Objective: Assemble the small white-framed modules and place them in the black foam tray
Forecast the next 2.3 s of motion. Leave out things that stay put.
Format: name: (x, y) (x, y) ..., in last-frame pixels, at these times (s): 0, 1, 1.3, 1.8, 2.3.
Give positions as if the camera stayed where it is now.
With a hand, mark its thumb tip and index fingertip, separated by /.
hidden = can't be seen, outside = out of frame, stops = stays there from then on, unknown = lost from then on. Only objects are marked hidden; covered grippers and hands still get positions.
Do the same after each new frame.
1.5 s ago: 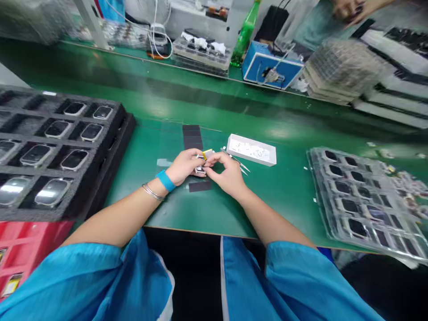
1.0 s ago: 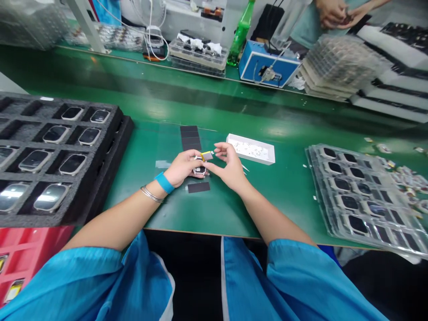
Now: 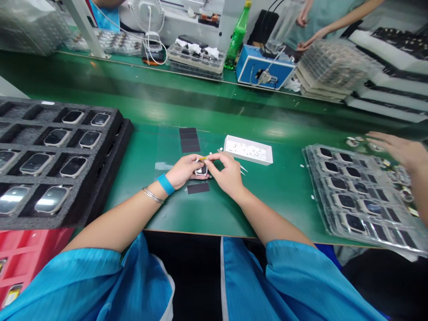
white-framed watch module: (201, 167) (202, 161) (202, 159) (185, 149) (114, 146)
left hand: (206, 165)/(207, 162) (210, 164)/(209, 154) (210, 164)/(209, 154) (191, 149)/(189, 139) (135, 151)/(110, 132)
right hand: (207, 159)/(206, 162) (202, 166)/(204, 151) (201, 166)/(204, 151) (201, 165)/(204, 150) (198, 167)/(201, 153)

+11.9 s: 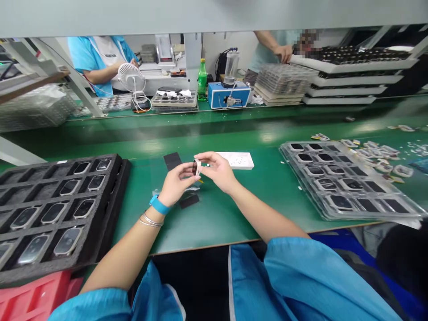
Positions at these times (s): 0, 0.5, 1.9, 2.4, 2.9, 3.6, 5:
white-framed watch module: (197, 168) (197, 173) (192, 177) (192, 176) (193, 176) (189, 175) (193, 176)
left hand: (203, 177)/(197, 166) (200, 184)/(197, 171) (199, 185)/(191, 171) (201, 184)/(189, 173) (202, 186)/(190, 173) (191, 176)/(188, 169) (195, 178)/(190, 172)
right hand: (196, 169)/(197, 159) (199, 174)/(200, 168) (197, 183)/(196, 183) (197, 184)/(196, 184) (198, 185)/(199, 186) (230, 152)/(231, 153) (199, 175)/(200, 175)

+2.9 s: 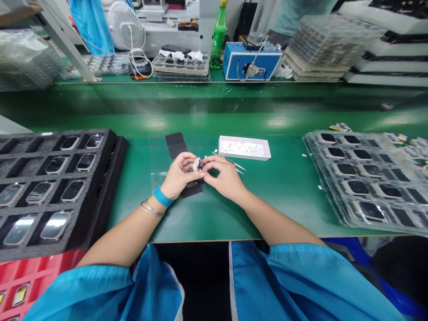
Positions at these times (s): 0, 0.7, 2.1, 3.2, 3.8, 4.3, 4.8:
white-framed watch module: (198, 165) (193, 164) (198, 165) (203, 178) (201, 175) (187, 176) (188, 177)
left hand: (207, 177)/(195, 159) (195, 165)/(192, 155) (200, 167)/(194, 159) (204, 176)/(207, 167) (205, 173)/(206, 168) (192, 172)/(194, 169) (193, 175)/(193, 172)
right hand: (203, 174)/(203, 176) (245, 138)/(246, 139) (205, 163)/(206, 162) (204, 166)/(203, 164) (202, 164)/(201, 163) (202, 186)/(199, 186) (199, 185)/(200, 187)

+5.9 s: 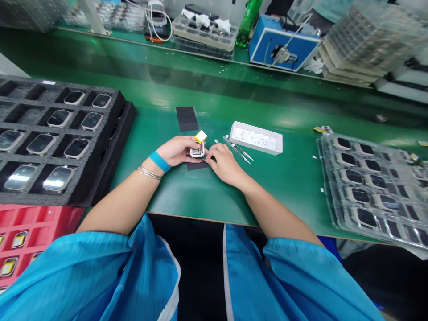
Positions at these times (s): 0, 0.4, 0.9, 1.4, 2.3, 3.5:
white-framed watch module: (197, 150) (198, 150) (202, 156) (201, 157) (205, 155) (205, 148)
left hand: (201, 147)/(203, 145) (202, 148)/(203, 144) (210, 152)/(208, 148) (209, 153)/(208, 149) (209, 153)/(209, 149) (208, 147)/(210, 140)
right hand: (207, 160)/(206, 163) (213, 153)/(216, 157) (206, 156)/(214, 154) (205, 158)/(213, 152) (212, 145)/(214, 146) (208, 153)/(203, 155)

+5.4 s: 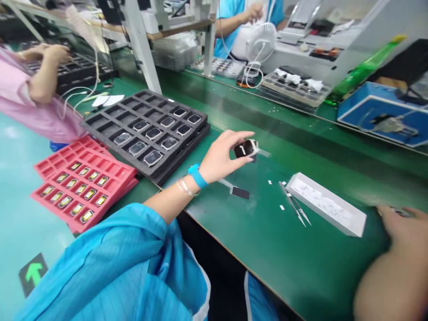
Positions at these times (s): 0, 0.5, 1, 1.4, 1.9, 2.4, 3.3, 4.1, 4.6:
white-framed watch module: (245, 148) (105, 120) (100, 126) hidden hidden hidden hidden hidden hidden
white-framed watch module: hidden hidden hidden (287, 189) (302, 185) (304, 189) (308, 186) (291, 187) (296, 185)
left hand: (248, 160)/(252, 138) (120, 122)/(110, 119) (169, 127)/(165, 113) (274, 200)/(283, 180) (267, 197)/(276, 175) (271, 201)/(271, 178) (269, 187)/(274, 170) (269, 196)/(272, 177) (269, 191)/(271, 173)

